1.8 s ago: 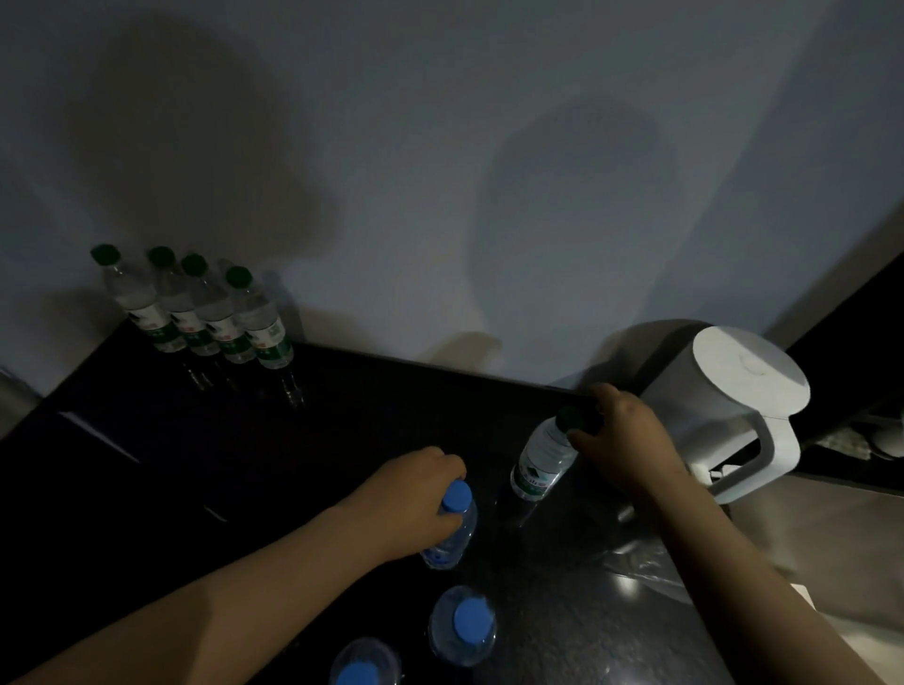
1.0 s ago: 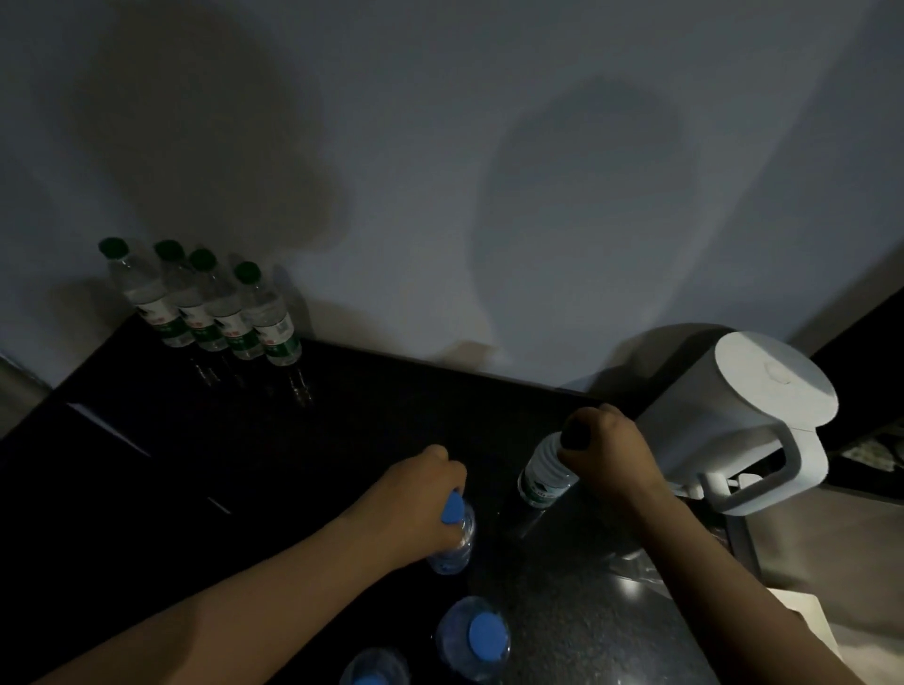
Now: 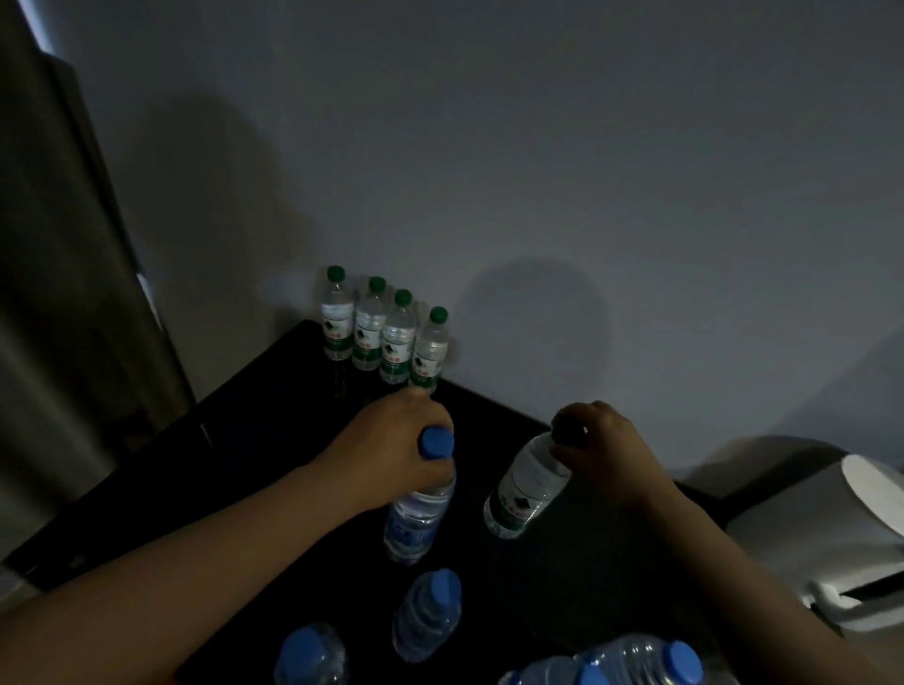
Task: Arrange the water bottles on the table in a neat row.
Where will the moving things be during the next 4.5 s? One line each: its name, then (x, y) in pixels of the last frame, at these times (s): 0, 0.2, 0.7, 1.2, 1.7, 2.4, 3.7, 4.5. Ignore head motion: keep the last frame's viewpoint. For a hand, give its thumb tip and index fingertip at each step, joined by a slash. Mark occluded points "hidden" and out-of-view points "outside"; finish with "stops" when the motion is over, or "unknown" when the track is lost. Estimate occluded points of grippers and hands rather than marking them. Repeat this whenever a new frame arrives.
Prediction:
green-capped water bottle: (528, 483) (499, 447) (467, 375) (459, 358) (458, 362) (463, 371) stops
blue-capped water bottle: (420, 504) (399, 476) (385, 419) (394, 403) (389, 403) (393, 407) (510, 382) (501, 376)
left hand: (448, 466)/(450, 442) (417, 442)/(419, 423) (398, 394)/(401, 378) (403, 382)/(403, 367) (401, 382)/(402, 365) (405, 383)/(406, 368) (526, 359)/(522, 349) (512, 354)/(511, 346)
right hand: (555, 440)/(553, 422) (522, 406)/(519, 390) (481, 345)/(481, 341) (470, 330)/(470, 325) (467, 335)/(468, 331) (466, 343)/(485, 315) (555, 447)/(561, 435) (554, 455)/(558, 440)

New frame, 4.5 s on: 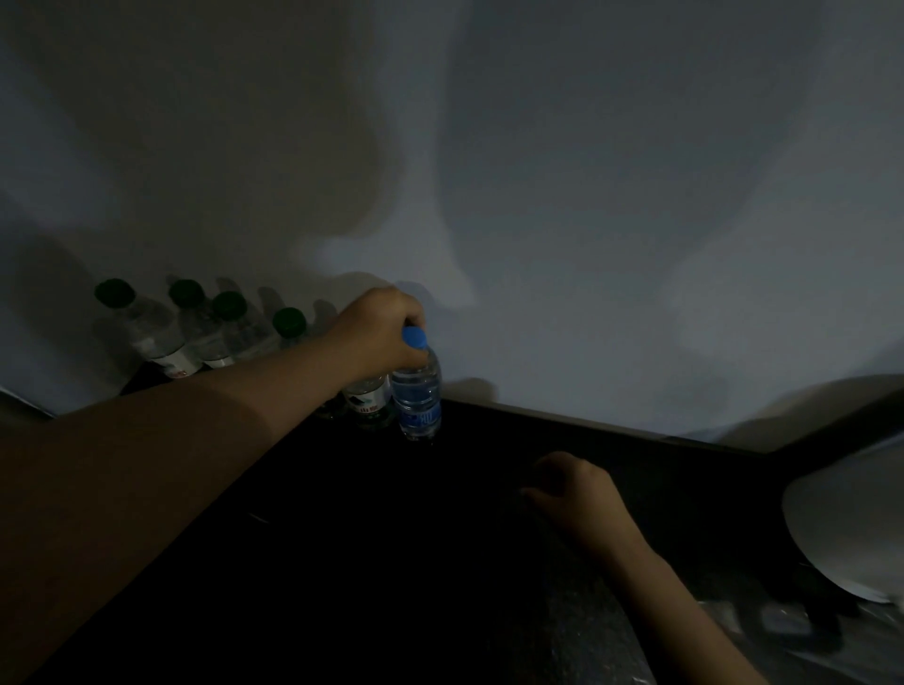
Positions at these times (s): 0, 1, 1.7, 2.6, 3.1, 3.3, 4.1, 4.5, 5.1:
blue-capped water bottle: hidden hidden outside outside outside outside (488, 633) (504, 483) (475, 410)
blue-capped water bottle: hidden hidden outside outside outside outside outside outside (348, 621)
left hand: (421, 356)/(415, 344) (393, 371)/(390, 339) outside outside outside outside outside (335, 665)/(318, 639) (358, 593)/(342, 571)
right hand: (519, 490)/(524, 460) (506, 545)/(497, 522) outside outside outside outside (485, 602)/(494, 561) (508, 444)/(513, 414) (477, 369)/(483, 353)

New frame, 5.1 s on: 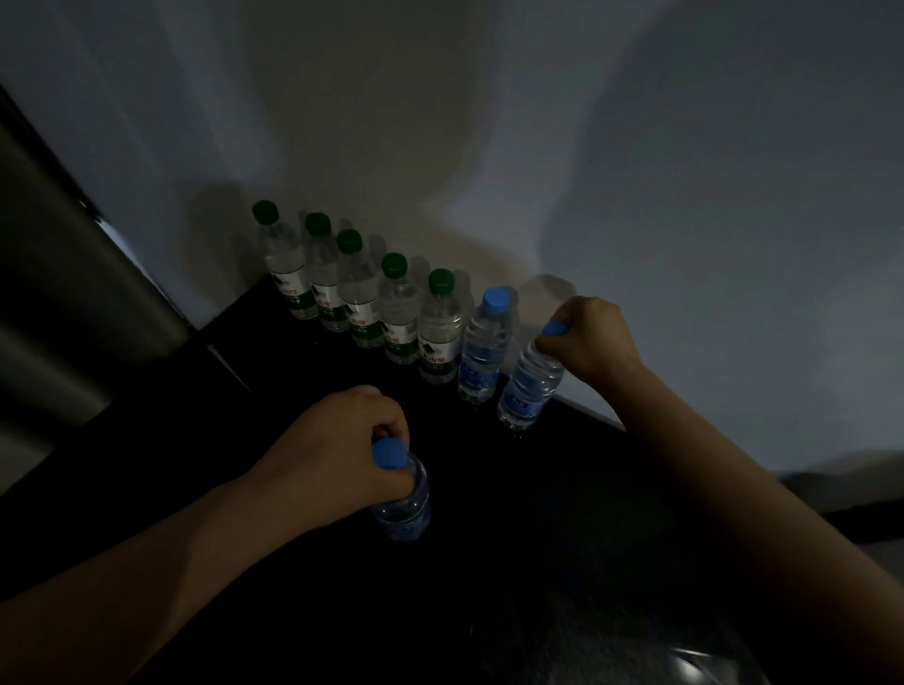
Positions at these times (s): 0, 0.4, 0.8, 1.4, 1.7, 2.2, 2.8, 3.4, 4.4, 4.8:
blue-capped water bottle: (401, 494) (410, 483) (435, 470) (563, 454) (607, 436) (611, 401) (589, 394) (579, 391) stops
left hand: (412, 478)/(405, 456) (424, 468)/(415, 446) (454, 438)/(441, 423) (594, 431)/(586, 413) (643, 415)/(646, 397) (647, 378)/(645, 363) (621, 372)/(624, 358) (607, 365)/(606, 351) (589, 488)/(594, 466) outside
right hand: (545, 342)/(554, 331) (546, 335)/(553, 325) (545, 339)/(562, 316) (671, 483)/(690, 460) (698, 523)/(711, 504) (689, 539)/(700, 526) (681, 543)/(689, 525) (675, 544)/(684, 524) (667, 649)/(670, 597) outside

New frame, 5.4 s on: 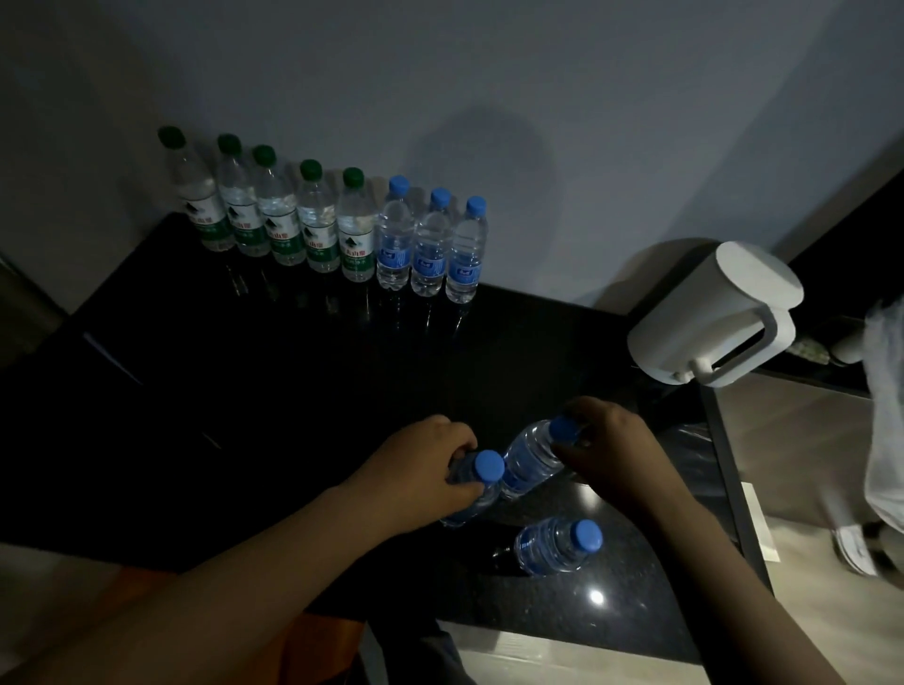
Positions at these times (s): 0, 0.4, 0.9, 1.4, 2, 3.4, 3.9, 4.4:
blue-capped water bottle: (535, 455) (536, 455) (543, 431) (535, 350) (516, 285) (513, 262) stops
blue-capped water bottle: (473, 486) (483, 482) (459, 485) (431, 447) (423, 373) (441, 321) (512, 293) (554, 291)
left hand: (487, 485)/(484, 442) (510, 481)/(504, 441) (481, 462)/(477, 438) (455, 420)/(453, 404) (445, 340)/(443, 323) (467, 276)/(460, 265) (541, 256)/(538, 247) (588, 256)/(585, 245)
right hand: (552, 440)/(560, 406) (546, 432)/(560, 416) (567, 406)/(569, 383) (556, 313)/(556, 290) (530, 247)/(530, 233) (537, 255)/(550, 225) (576, 352)/(586, 329) (587, 373)/(590, 364)

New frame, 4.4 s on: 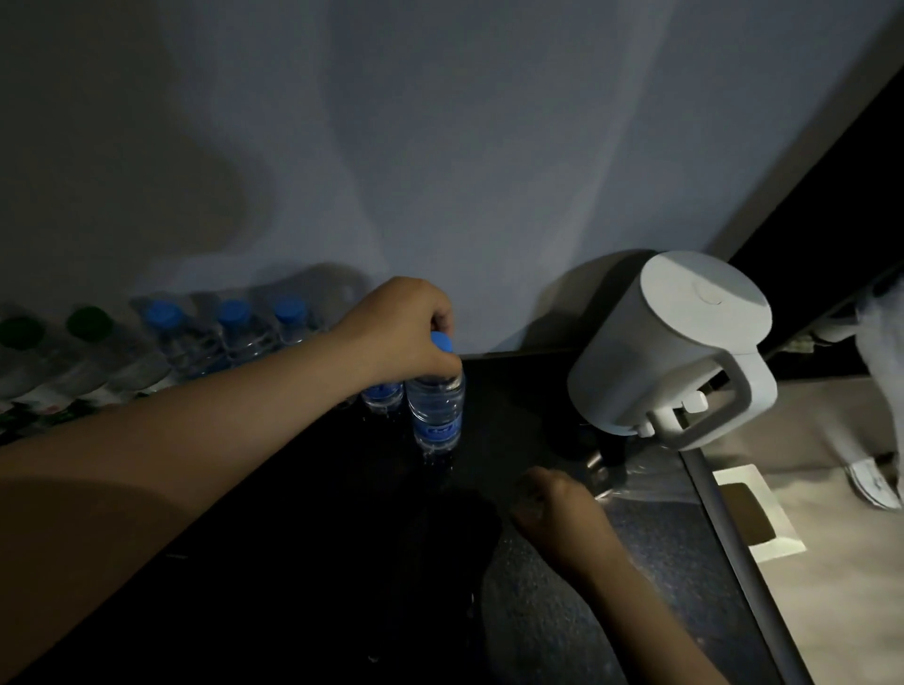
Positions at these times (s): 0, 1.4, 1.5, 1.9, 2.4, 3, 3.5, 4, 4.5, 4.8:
blue-capped water bottle: (436, 398) (428, 352) stops
left hand: (455, 365)/(446, 347) (444, 317)/(437, 304) (443, 318)/(436, 305) (441, 318)/(433, 304) (440, 320)/(430, 296) (344, 560)/(340, 498) outside outside outside outside
right hand: (510, 504)/(515, 479) (496, 514)/(495, 485) (493, 516)/(493, 487) (486, 519)/(486, 486) (488, 513)/(488, 486) (445, 611)/(446, 574) outside outside outside outside

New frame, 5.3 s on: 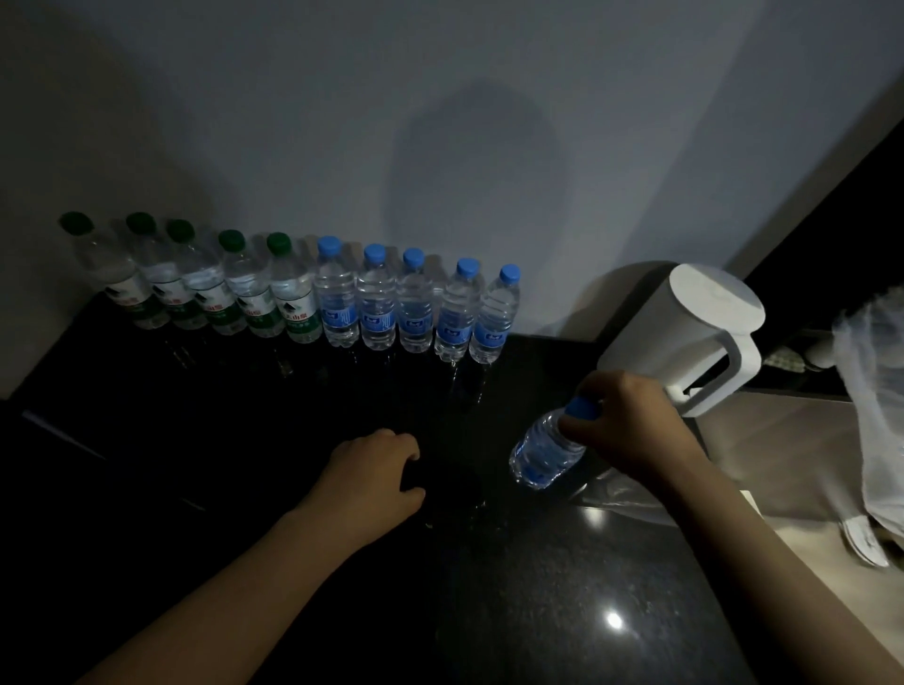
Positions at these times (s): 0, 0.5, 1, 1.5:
blue-capped water bottle: (551, 445) (548, 365) (535, 329) (531, 321)
left hand: (432, 482)/(427, 448) (432, 429)/(426, 403) (445, 402)/(441, 384) (445, 399)/(439, 384)
right hand: (558, 420)/(570, 399) (551, 343)/(561, 329) (536, 313)/(548, 304) (534, 303)/(545, 295)

